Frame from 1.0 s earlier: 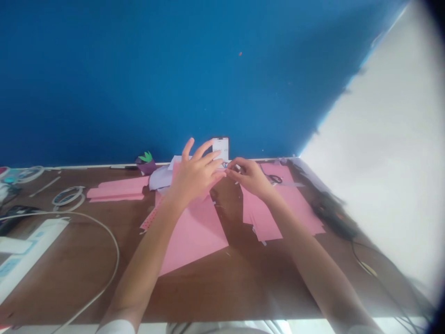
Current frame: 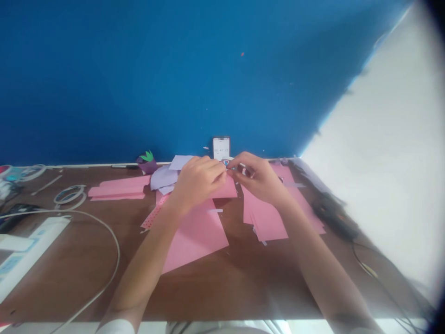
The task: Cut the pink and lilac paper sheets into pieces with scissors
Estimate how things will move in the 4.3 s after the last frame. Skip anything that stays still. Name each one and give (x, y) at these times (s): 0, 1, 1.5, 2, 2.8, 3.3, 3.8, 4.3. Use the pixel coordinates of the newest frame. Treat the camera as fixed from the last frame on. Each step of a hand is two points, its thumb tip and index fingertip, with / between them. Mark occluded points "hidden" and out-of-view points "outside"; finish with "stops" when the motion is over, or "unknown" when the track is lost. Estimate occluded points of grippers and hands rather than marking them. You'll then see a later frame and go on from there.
pink paper sheet: (220, 187) (219, 191) (220, 190) (219, 191) (211, 194) (214, 190) (226, 185) (227, 183)
white tape roll: (236, 167) (238, 169) (240, 169) (241, 167) (235, 166) (241, 161) (250, 158) (256, 156)
left hand: (222, 171)/(219, 180) (221, 170)/(219, 177) (224, 169)/(219, 176) (222, 172)/(220, 178) (222, 173)/(226, 175) (221, 176)/(220, 179) (216, 181)/(206, 187) (213, 177)/(213, 176)
right hand: (233, 171)/(229, 172) (235, 170)/(230, 172) (235, 167)/(232, 171) (237, 168)/(232, 172) (229, 171)/(225, 163) (236, 165)/(233, 159) (245, 159)/(242, 151) (251, 156)/(252, 141)

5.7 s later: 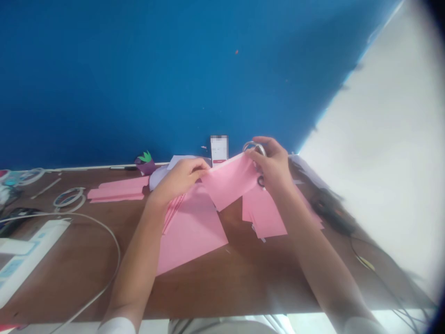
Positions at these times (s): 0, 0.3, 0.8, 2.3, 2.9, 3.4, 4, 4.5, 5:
pink paper sheet: (229, 182) (223, 188) (223, 198) (218, 225) (218, 236) stops
white tape roll: (254, 153) (244, 162) (234, 165) (244, 164) (235, 169) (232, 170) (232, 176) stops
left hand: (208, 170)/(208, 176) (206, 175)/(210, 166) (224, 167)/(226, 170) (226, 180)/(228, 177) (231, 161)/(231, 159) (219, 159)/(219, 160) (213, 160)/(217, 158) (229, 168)/(229, 172) (219, 172)/(223, 166)
right hand: (251, 151)/(252, 142) (239, 160)/(236, 154) (233, 165)/(225, 161) (254, 155)/(248, 128) (242, 162)/(233, 141) (240, 163)/(234, 146) (235, 165)/(229, 153) (230, 169)/(226, 153) (232, 165)/(231, 160)

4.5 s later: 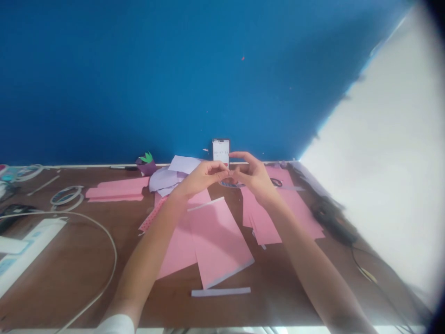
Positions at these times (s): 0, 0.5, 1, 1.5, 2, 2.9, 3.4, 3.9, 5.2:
pink paper sheet: (220, 241) (220, 241) (219, 241) (220, 237) (225, 219) (238, 184) (259, 158) (278, 150) (242, 214)
white tape roll: (233, 179) (234, 182) (254, 176) (282, 172) (282, 174) (280, 179) stops
lilac paper strip: (221, 292) (221, 292) (221, 292) (223, 287) (231, 277) (232, 233) (222, 183) (212, 177) (223, 176)
left hand: (232, 172)/(232, 176) (221, 175)/(226, 169) (221, 198)/(225, 196) (222, 194)/(224, 194) (227, 179)/(227, 175) (218, 172)/(215, 169) (229, 186)/(228, 183) (217, 181)/(216, 177) (228, 185)/(230, 183)
right hand: (233, 173)/(229, 157) (235, 168)/(235, 164) (251, 171)/(248, 166) (279, 171)/(274, 166) (258, 167)/(256, 165) (249, 165)/(250, 159) (286, 157)/(284, 153) (300, 154)/(304, 150) (236, 176)/(231, 173)

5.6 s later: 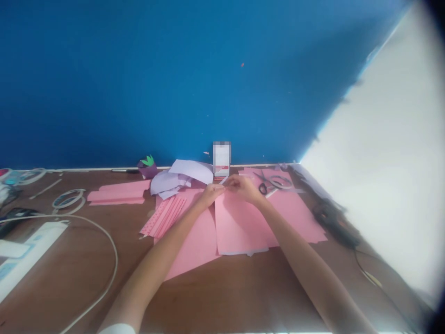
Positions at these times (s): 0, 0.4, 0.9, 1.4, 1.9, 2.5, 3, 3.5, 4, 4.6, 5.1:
right hand: (231, 188)/(226, 184) (234, 186)/(229, 180) (237, 188)/(231, 184) (232, 190)/(227, 184) (231, 192)/(225, 184) (230, 193)/(227, 180) (232, 194)/(228, 180) stops

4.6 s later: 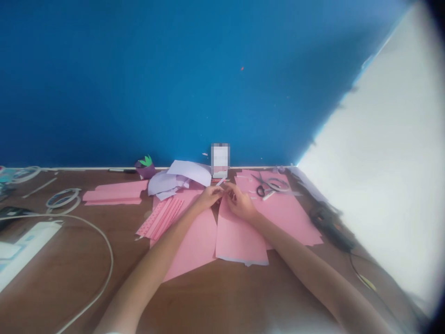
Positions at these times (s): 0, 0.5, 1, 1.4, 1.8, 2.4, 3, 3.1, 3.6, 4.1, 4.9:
pink paper sheet: (241, 231) (240, 232) (242, 231) (237, 232) (238, 215) (230, 229) (236, 224) (237, 220) (239, 218) (240, 225) (234, 230)
left hand: (226, 191)/(226, 195) (224, 190)/(225, 194) (224, 192)/(224, 194) (224, 191)/(223, 195) (216, 183)/(214, 189) (215, 182)/(224, 186) (216, 184)/(221, 191) (220, 190)/(219, 193) (220, 191)/(221, 193) (221, 183)/(224, 184) (228, 189)/(229, 191)
right hand: (230, 197)/(225, 185) (231, 199)/(225, 184) (232, 195)/(227, 182) (229, 194)/(225, 183) (242, 185)/(238, 176) (239, 194)/(234, 180) (238, 187)/(236, 173) (241, 184)/(240, 173) (242, 183)/(242, 172) (239, 190)/(237, 180) (234, 190)/(233, 180)

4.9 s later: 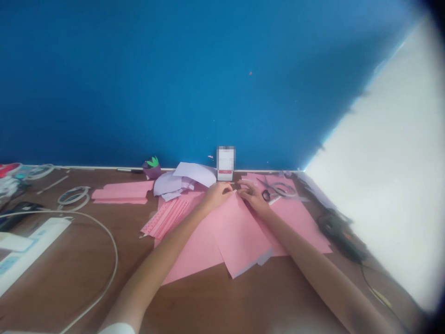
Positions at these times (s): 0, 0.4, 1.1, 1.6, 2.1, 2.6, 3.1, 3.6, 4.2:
pink paper sheet: (238, 234) (239, 236) (236, 240) (236, 241) (236, 242) (235, 243) (237, 244) (236, 242) (237, 240)

